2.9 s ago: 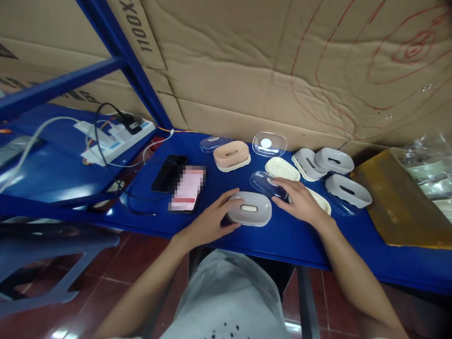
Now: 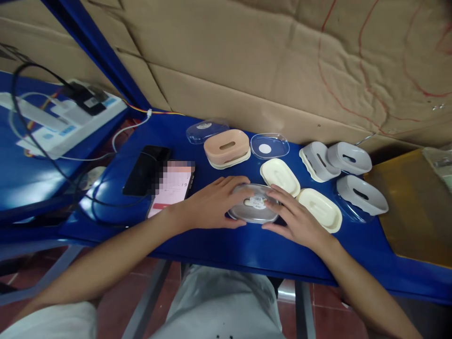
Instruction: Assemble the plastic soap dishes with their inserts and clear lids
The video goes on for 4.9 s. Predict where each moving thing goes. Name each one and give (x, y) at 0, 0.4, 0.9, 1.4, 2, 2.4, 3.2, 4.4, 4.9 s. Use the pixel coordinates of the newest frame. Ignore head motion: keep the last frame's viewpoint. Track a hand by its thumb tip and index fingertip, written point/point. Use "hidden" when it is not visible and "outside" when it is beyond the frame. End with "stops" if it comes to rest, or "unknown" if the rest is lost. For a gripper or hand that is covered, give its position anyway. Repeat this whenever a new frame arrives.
grey soap dish with slotted insert: (254, 205) (242, 180) stops
clear lid with sticker: (254, 202) (243, 176) stops
peach slotted insert: (227, 146) (227, 146) (227, 146) (227, 146) (246, 141) (300, 216) (268, 230) (263, 234) (260, 230)
cream soap dish base: (320, 209) (307, 197) (298, 221) (274, 226) (271, 220) (266, 224) hidden hidden hidden
left hand: (243, 220)/(255, 197) (231, 193)/(244, 174) (262, 225)/(274, 218) (268, 259)/(265, 233) (259, 241)/(264, 228) (265, 247)/(278, 229) (253, 250)/(258, 238) (245, 252)/(251, 248) (247, 252)/(250, 244)
right hand: (265, 228)/(259, 203) (291, 199)/(291, 185) (308, 240)/(304, 216) (280, 173)/(269, 165) (263, 158)/(256, 151) (310, 244)/(306, 234) (283, 256)/(273, 249) (280, 255)/(276, 255) (295, 177)/(286, 168)

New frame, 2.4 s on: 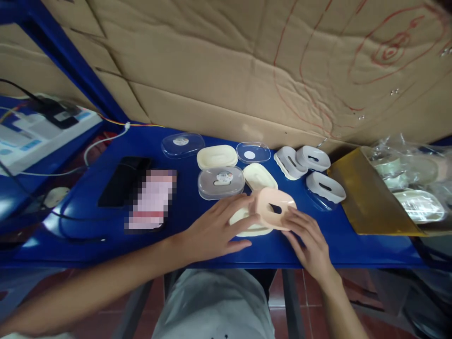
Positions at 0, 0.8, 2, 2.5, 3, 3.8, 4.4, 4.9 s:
peach slotted insert: (275, 208) (250, 225) (246, 229) (243, 226) (242, 226) (250, 235) (243, 227) (243, 229)
clear lid with sticker: (253, 153) (253, 153) (253, 153) (253, 153) (250, 151) (252, 233) (243, 223) (243, 226)
left hand: (248, 240)/(257, 220) (238, 245)/(241, 233) (230, 248)/(235, 243) (232, 247)/(234, 240) (230, 248)/(234, 240) (237, 254)/(240, 233) (231, 245)/(233, 231) (233, 249)/(235, 237)
right hand: (287, 232)/(282, 223) (265, 247)/(255, 241) (263, 247)/(259, 248) (271, 177)/(263, 169) (262, 161)/(261, 163) (284, 219)/(273, 202) (261, 242)/(255, 231) (259, 245)/(253, 233)

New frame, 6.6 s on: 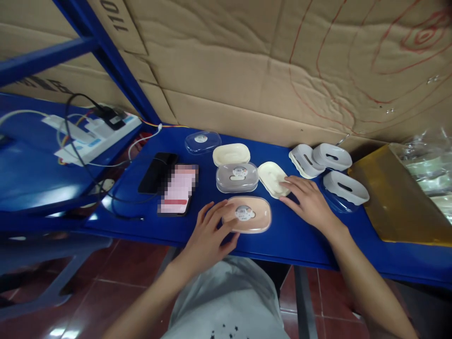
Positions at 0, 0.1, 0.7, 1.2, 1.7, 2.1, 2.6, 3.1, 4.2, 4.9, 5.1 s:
peach slotted insert: (247, 216) (253, 212) (256, 210) (256, 210) (256, 210) (256, 210) (258, 210) (260, 209) (239, 185) stops
clear lid with sticker: (246, 213) (251, 209) (255, 207) (255, 207) (255, 207) (255, 207) (256, 206) (257, 206) (231, 182) stops
cream soap dish base: (231, 154) (231, 154) (232, 155) (235, 153) (244, 142) (250, 184) (251, 205) (288, 175) (269, 221) hidden hidden
grey slotted insert: (307, 160) (307, 160) (307, 160) (307, 160) (307, 160) (307, 160) (307, 160) (307, 160) (306, 161) (265, 221) (263, 221)
left hand: (235, 229)/(240, 222) (241, 229)/(245, 219) (217, 166)/(228, 153) (225, 163)/(230, 155) (231, 152)/(231, 150) (226, 204)/(232, 204) (221, 222)/(235, 222) (249, 226)/(257, 217) (256, 240)/(264, 229) (250, 239)/(257, 228) (247, 238)/(253, 229)
right hand: (281, 199)/(280, 186) (277, 195)/(276, 182) (291, 189)/(285, 182) (287, 191)/(282, 185) (286, 192)/(281, 183) (282, 199)/(280, 180) (279, 218)/(276, 186) (293, 191)/(294, 179) (309, 173)/(310, 168) (292, 240)/(277, 234) (290, 239)/(273, 232)

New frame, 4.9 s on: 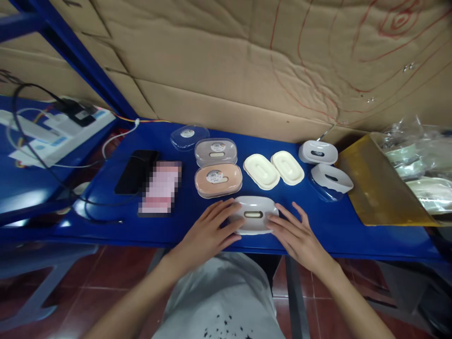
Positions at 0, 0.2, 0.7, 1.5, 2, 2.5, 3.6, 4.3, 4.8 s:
cream soap dish base: (287, 168) (287, 168) (287, 168) (287, 168) (287, 168) (287, 168) (284, 222) hidden hidden
grey slotted insert: (253, 215) (250, 215) (248, 217) (247, 210) (250, 220) (247, 220) (239, 193) stops
grey slotted insert: (332, 178) (332, 178) (332, 178) (332, 178) (332, 178) (332, 178) (327, 180) (261, 230) (244, 232)
clear lid with sticker: (328, 192) (328, 192) (328, 192) (326, 201) (270, 220) (248, 216) (240, 190) stops
left hand: (238, 234)/(244, 223) (235, 233)/(241, 223) (234, 236)/(240, 227) (232, 227)/(239, 220) (233, 235)/(241, 214) (235, 236)/(241, 216) (262, 240)/(269, 230) (242, 244)/(249, 233) (232, 247)/(234, 236)
right hand: (280, 231)/(265, 226) (278, 231)/(261, 225) (265, 237)/(258, 228) (317, 208)/(326, 198) (276, 241)/(274, 219) (255, 241)/(247, 223) (327, 197)/(325, 186) (267, 253)/(255, 243) (243, 151)/(231, 149)

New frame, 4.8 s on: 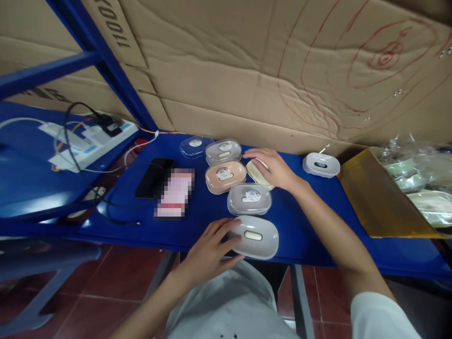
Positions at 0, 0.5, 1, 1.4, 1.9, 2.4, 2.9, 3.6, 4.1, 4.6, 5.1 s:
cream soap dish base: (258, 174) (258, 174) (258, 174) (258, 174) (258, 174) (258, 174) (290, 194) (288, 240) (269, 230) hidden hidden
grey slotted insert: (249, 201) (249, 201) (249, 201) (249, 201) (249, 201) (247, 197) (257, 168) stops
grey slotted insert: (253, 236) (250, 234) (252, 235) (253, 240) (253, 237) (230, 236) (247, 212) (256, 194) stops
grey slotted insert: (321, 165) (321, 165) (321, 165) (321, 165) (321, 165) (321, 165) (321, 165) (321, 165) (309, 197) (264, 230) (262, 229)
clear lid with sticker: (251, 197) (251, 197) (251, 197) (251, 197) (251, 197) (249, 193) (256, 164) stops
clear lid with sticker: (196, 146) (191, 145) (276, 206) (254, 235) (254, 233) (230, 232) (247, 208) (257, 190) stops
left hand: (239, 252)/(242, 241) (240, 255)/(240, 240) (240, 253)/(241, 231) (243, 260)/(242, 228) (243, 255)/(246, 231) (217, 254)/(215, 234) (239, 226)/(236, 211) (269, 259)/(264, 247) (246, 245)/(252, 229) stops
right hand: (253, 162)/(241, 159) (169, 137)/(185, 136) (270, 233)/(269, 193) (254, 257)/(252, 230) (250, 263)/(246, 236) (259, 212)/(251, 194) (293, 212)/(296, 205) (319, 190)/(317, 176) (321, 211)/(320, 201) (274, 253)/(264, 243) (315, 193)/(311, 176)

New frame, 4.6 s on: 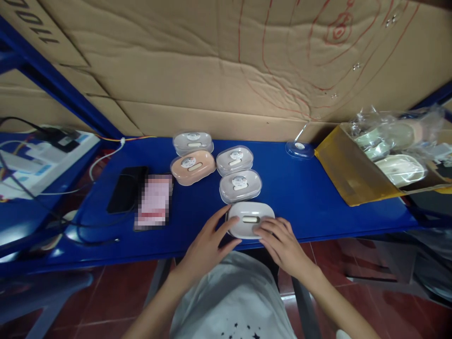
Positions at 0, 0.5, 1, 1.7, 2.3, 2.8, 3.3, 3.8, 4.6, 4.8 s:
clear lid with sticker: (191, 164) (191, 164) (191, 164) (191, 164) (191, 164) (191, 164) (198, 162) (213, 153) (226, 161) (226, 161)
grey slotted insert: (240, 186) (240, 186) (240, 186) (240, 186) (240, 186) (242, 187) (250, 193) stops
grey slotted insert: (251, 219) (248, 218) (249, 217) (242, 223) (277, 203) (299, 155) stops
clear lid with sticker: (236, 157) (236, 157) (236, 157) (236, 157) (236, 157) (236, 157) (236, 157) (243, 151) (276, 143) (277, 146)
clear lid with sticker: (239, 183) (239, 183) (239, 183) (239, 183) (239, 183) (240, 183) (262, 167) (278, 175) stops
clear lid with sticker: (299, 149) (299, 149) (299, 170) (246, 218) (282, 197) (298, 152) (298, 152) (298, 152) (298, 152) (306, 151)
left hand: (237, 239)/(238, 218) (237, 237)/(239, 219) (238, 238)/(240, 220) (239, 240)/(235, 211) (236, 235)/(237, 212) (233, 203)/(237, 175) (212, 177)/(209, 154) (218, 160)/(214, 147) (198, 147)/(193, 134) unknown
right hand: (264, 239)/(253, 231) (297, 175)/(291, 160) (297, 183)/(302, 169) (261, 240)/(250, 222) (288, 215)/(286, 199) (254, 191)/(245, 169) (269, 179)/(268, 165) (242, 161)/(238, 149) (281, 140)/(276, 138) (294, 155)/(290, 141)

